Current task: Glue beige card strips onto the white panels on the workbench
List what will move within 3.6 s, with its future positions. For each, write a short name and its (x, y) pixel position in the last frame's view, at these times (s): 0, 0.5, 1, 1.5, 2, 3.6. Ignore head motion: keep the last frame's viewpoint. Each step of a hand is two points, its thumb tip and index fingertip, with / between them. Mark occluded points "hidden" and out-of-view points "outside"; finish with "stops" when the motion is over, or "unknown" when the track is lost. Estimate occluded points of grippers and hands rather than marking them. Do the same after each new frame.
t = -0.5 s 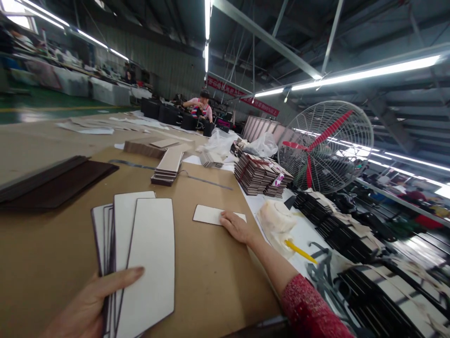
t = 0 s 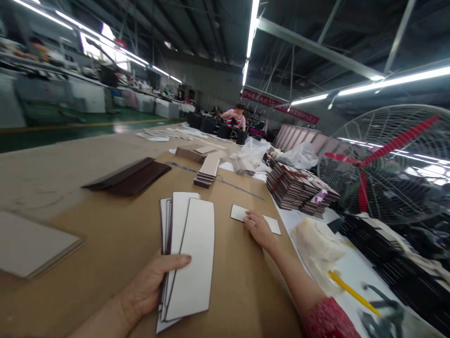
stack of white panels: (187, 255) (178, 252) (177, 260) (189, 260) hidden hidden
white dark-edged panel: hidden (249, 226) (259, 247) (254, 241) (231, 229) (231, 229)
white dark-edged panel: hidden hidden hidden hidden (218, 234) (226, 254)
left hand: (193, 259)/(198, 253) (189, 251)/(196, 239) (184, 246)/(193, 240) (196, 259)/(203, 253) unknown
right hand: (241, 216)/(241, 218) (252, 210)/(248, 218) (242, 253)/(240, 238) (227, 247)/(223, 235) (229, 225)/(233, 234) (227, 264)/(225, 251)

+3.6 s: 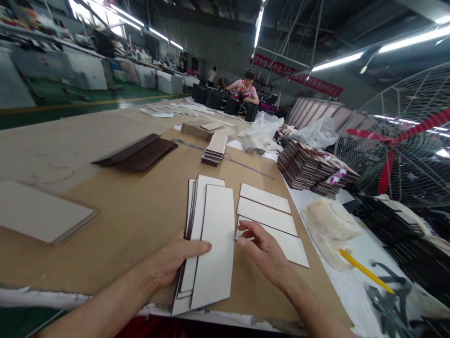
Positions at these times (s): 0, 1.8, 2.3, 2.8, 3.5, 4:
stack of white panels: hidden (136, 241) (132, 239) (128, 236) (120, 233) (114, 230)
white dark-edged panel: hidden (209, 175) (198, 176) (190, 175) stops
white dark-edged panel: hidden hidden hidden (174, 186) (188, 194) (211, 198)
right hand: (239, 241)/(237, 228) (216, 162)/(218, 166) (193, 183)/(194, 178) (180, 170)/(184, 180) (177, 202)/(176, 195) (174, 186)/(182, 195)

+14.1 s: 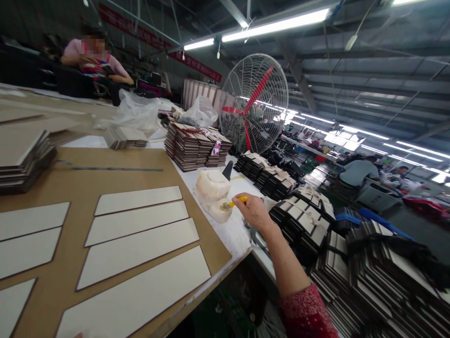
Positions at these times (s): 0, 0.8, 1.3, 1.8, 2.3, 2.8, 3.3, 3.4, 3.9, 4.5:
yellow-handled glue brush: (236, 201) (239, 199) (235, 202) (240, 201) (246, 199) (251, 200) (235, 187) (203, 174) (145, 183) (150, 182)
right hand: (235, 199)/(233, 202) (239, 193)/(238, 201) (233, 197)/(232, 203) (234, 199)/(236, 202) (238, 195)/(239, 199) (245, 196)/(247, 200) (234, 178)/(234, 185) (201, 165)/(200, 174) (147, 173)/(144, 180) (151, 173)/(152, 178)

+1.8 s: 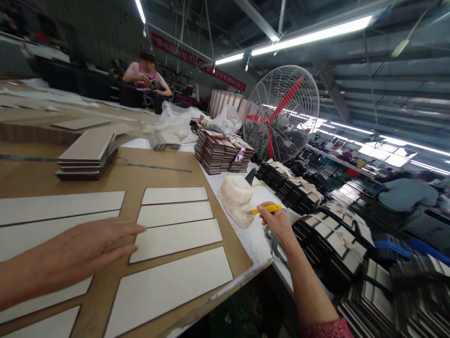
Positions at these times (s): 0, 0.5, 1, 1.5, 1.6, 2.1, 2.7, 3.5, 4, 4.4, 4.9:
yellow-handled glue brush: (264, 209) (270, 208) (276, 211) (261, 195) (232, 179) (180, 182) (183, 181) (214, 178) (190, 179) (178, 183) (208, 183)
right hand: (258, 206)/(259, 210) (262, 203)/(262, 207) (270, 205)/(271, 209) (260, 186)/(260, 193) (230, 171)/(229, 179) (182, 174)/(179, 179) (185, 173)/(185, 178) (210, 172)/(213, 174) (186, 170)/(185, 178) (174, 176)/(174, 181) (204, 176)/(204, 182)

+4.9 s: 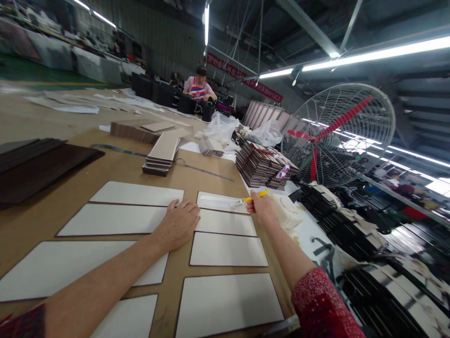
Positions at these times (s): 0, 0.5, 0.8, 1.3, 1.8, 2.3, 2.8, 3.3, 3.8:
yellow-handled glue brush: (252, 198) (265, 197) (255, 207) (229, 207) (231, 208) (264, 214) (251, 212) (234, 217) (271, 223)
left hand: (198, 215)/(201, 213) (197, 214)/(201, 212) (201, 212)/(201, 216) (168, 250)/(196, 231) (172, 247)/(196, 231) (171, 245)/(195, 233) stops
right hand: (249, 191)/(248, 196) (262, 190)/(261, 198) (255, 199)/(252, 206) (231, 197)/(226, 206) (229, 198)/(226, 206) (260, 207)/(258, 213) (250, 203)/(248, 211) (233, 208)/(231, 216) (269, 214)/(268, 222)

